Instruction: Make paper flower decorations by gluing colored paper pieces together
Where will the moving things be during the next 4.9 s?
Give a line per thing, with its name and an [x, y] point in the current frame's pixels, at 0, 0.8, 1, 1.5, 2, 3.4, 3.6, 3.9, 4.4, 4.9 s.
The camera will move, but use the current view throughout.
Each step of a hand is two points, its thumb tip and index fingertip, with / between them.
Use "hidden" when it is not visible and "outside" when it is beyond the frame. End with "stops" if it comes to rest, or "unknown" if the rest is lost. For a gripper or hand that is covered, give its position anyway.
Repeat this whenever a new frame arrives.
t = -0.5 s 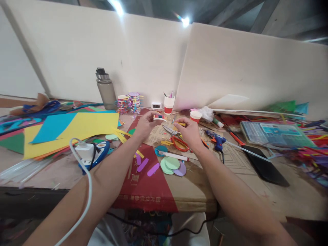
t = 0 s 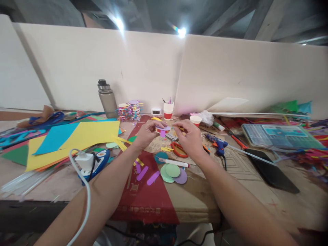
round paper cup base with purple petals: [162, 130] [164, 131] [164, 131] [164, 133] [163, 132] [166, 134] stops
right hand: [176, 128]/[172, 127] [173, 131]/[166, 129] [173, 131]/[169, 128] [174, 131]/[171, 130] [173, 130]/[168, 130] [174, 129]/[173, 132] [174, 128]/[175, 135] [174, 129]/[175, 136] [174, 129]/[175, 136] [174, 129]/[173, 133]

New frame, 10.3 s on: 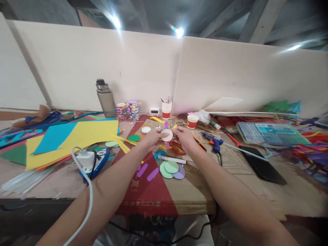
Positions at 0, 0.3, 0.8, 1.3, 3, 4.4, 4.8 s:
round paper cup base with purple petals: [167, 135] [167, 136] [158, 127] [158, 126] [158, 125] [163, 129] [163, 129]
small yellow paper strip: [175, 127] [175, 128] [163, 117] [164, 118] hidden hidden hidden
blue hot glue gun: [215, 141] [215, 141] [215, 141] [215, 141] [221, 122] [193, 130] [192, 131]
left hand: [171, 135]/[171, 134] [171, 135]/[171, 134] [162, 125]/[160, 123] [162, 125]/[156, 124] [162, 128]/[161, 124] [159, 129]/[164, 129] [159, 129]/[164, 129]
right hand: [171, 129]/[174, 134] [171, 128]/[173, 133] [174, 130]/[173, 132] [199, 128]/[197, 129] [214, 131]/[218, 127] [191, 141]/[190, 130] [190, 141]/[189, 132]

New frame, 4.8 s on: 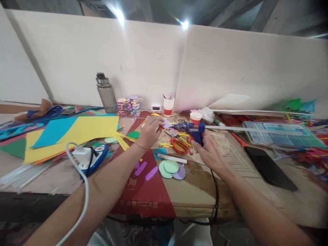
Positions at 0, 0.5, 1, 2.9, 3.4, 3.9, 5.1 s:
round paper cup base with purple petals: [163, 126] [164, 126] [164, 126] [164, 124] [164, 125] [164, 125] [157, 116]
blue hot glue gun: [195, 129] [195, 129] [195, 130] [220, 127] [221, 130] [222, 134] [220, 140]
left hand: [159, 127]/[164, 127] [159, 127]/[164, 127] [159, 127]/[164, 127] [161, 126]/[164, 123] [162, 127]/[165, 124] [163, 126]/[165, 124] [156, 118]/[154, 116]
right hand: [192, 140]/[191, 130] [192, 140]/[192, 130] [192, 139]/[190, 129] [214, 132]/[214, 132] unknown

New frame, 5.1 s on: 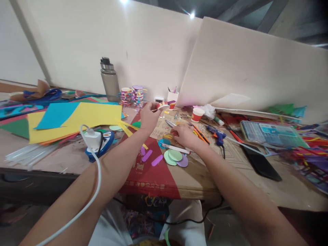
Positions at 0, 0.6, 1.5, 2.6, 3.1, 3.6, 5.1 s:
round paper cup base with purple petals: [163, 107] [166, 111] [174, 121] [175, 120] [175, 120] [179, 123] [180, 121]
small yellow paper strip: hidden hidden [190, 118] [192, 124] [192, 125] [191, 125] hidden
left hand: [162, 109]/[160, 107] [166, 113]/[163, 110] [175, 122]/[174, 119] [170, 121]/[176, 120] [171, 121]/[177, 119] [180, 125]/[177, 121] [176, 121]/[178, 120]
right hand: [176, 137]/[172, 135] [177, 132]/[175, 133] [194, 118]/[194, 117] [190, 123]/[188, 124] [187, 123]/[185, 122] [197, 113]/[186, 115] [195, 121]/[184, 122]

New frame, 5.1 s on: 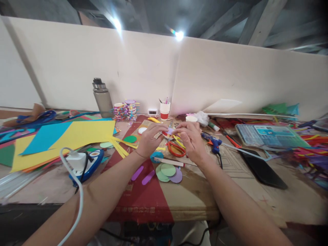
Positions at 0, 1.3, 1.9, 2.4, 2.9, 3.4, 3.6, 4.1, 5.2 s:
left hand: [166, 134]/[168, 132] [164, 123]/[165, 130] [166, 125]/[166, 132] [166, 126]/[165, 133] [167, 127]/[166, 133] [163, 123]/[166, 132] [166, 126]/[166, 134] [162, 123]/[166, 132] [171, 134]/[170, 134]
right hand: [182, 133]/[173, 134] [173, 136]/[179, 130] stops

